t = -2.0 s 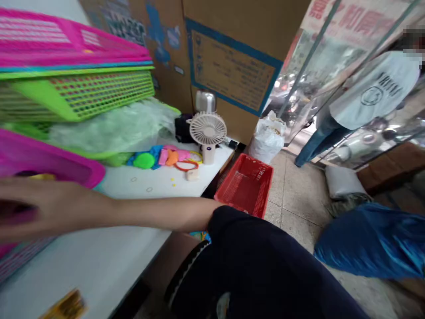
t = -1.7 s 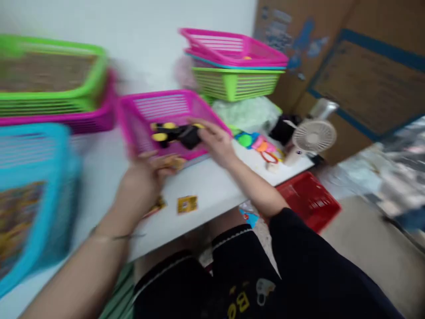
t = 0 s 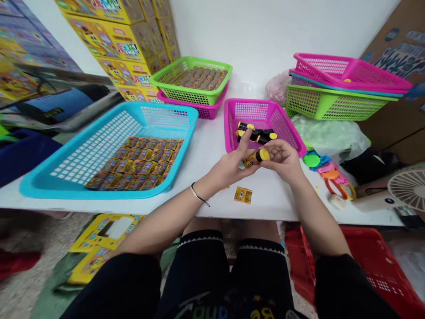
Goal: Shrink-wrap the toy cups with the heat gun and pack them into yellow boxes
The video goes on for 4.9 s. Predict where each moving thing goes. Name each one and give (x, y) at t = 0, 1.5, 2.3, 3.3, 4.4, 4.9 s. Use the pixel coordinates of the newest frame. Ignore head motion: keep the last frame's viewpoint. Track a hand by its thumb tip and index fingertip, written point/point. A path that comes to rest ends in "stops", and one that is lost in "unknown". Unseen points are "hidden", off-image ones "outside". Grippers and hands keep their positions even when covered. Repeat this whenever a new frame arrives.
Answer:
black toy cup with yellow lid: (260, 156) (243, 164) (246, 160) hidden (181, 137) (181, 137)
black toy cup with yellow lid: hidden hidden hidden (261, 138) (262, 130) (268, 133)
yellow printed shrink sleeve: (250, 160) (240, 167) hidden hidden (181, 138) (181, 138)
small stack of yellow shrink sleeves: (243, 195) (243, 195) (243, 195) (243, 195) (240, 208) (240, 204)
left hand: (258, 167)/(253, 128) (261, 174)/(253, 147) (262, 165)/(254, 154) unknown
right hand: (260, 166)/(263, 148) (243, 176)/(246, 165) (248, 171)/(254, 163) (256, 141)/(252, 137) (263, 135)/(264, 125) unknown

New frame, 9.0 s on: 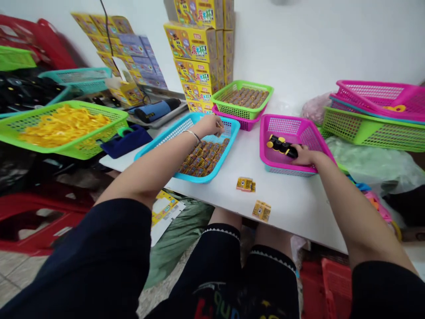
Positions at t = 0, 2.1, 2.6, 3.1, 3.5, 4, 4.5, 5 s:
black toy cup with yellow lid: (292, 152) hidden hidden (305, 149) (299, 167) (294, 167) (295, 168) (296, 171)

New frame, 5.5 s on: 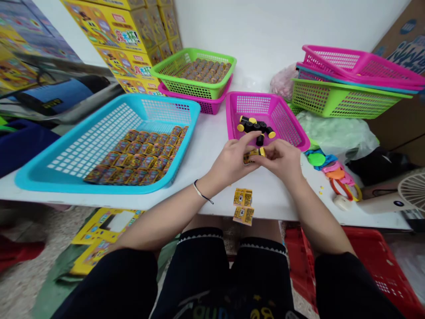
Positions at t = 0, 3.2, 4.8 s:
left hand: (262, 161)/(258, 135) (217, 148)/(222, 139) unknown
right hand: (253, 159)/(263, 153) (269, 134)/(268, 120) unknown

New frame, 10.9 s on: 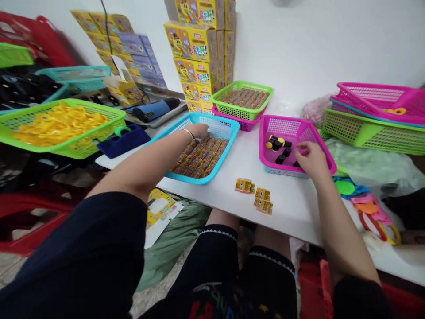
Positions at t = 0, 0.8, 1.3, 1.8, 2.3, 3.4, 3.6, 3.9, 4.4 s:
black toy cup with yellow lid: hidden (305, 147) (307, 161) (305, 162) (308, 159) (296, 164) (296, 165) (294, 165) (291, 167)
yellow printed shrink sleeve: hidden hidden (265, 209) (283, 202) (289, 167) (281, 167) stops
small stack of yellow shrink sleeves: (263, 206) (269, 212) (268, 214) stops
right hand: (294, 152)/(294, 148) (296, 147)/(299, 142) (298, 159)/(301, 152) (297, 160)/(300, 154) (307, 156)/(315, 157) (299, 165)/(309, 171) (299, 167)/(310, 172) (293, 170)/(306, 173) (287, 176)/(294, 160)

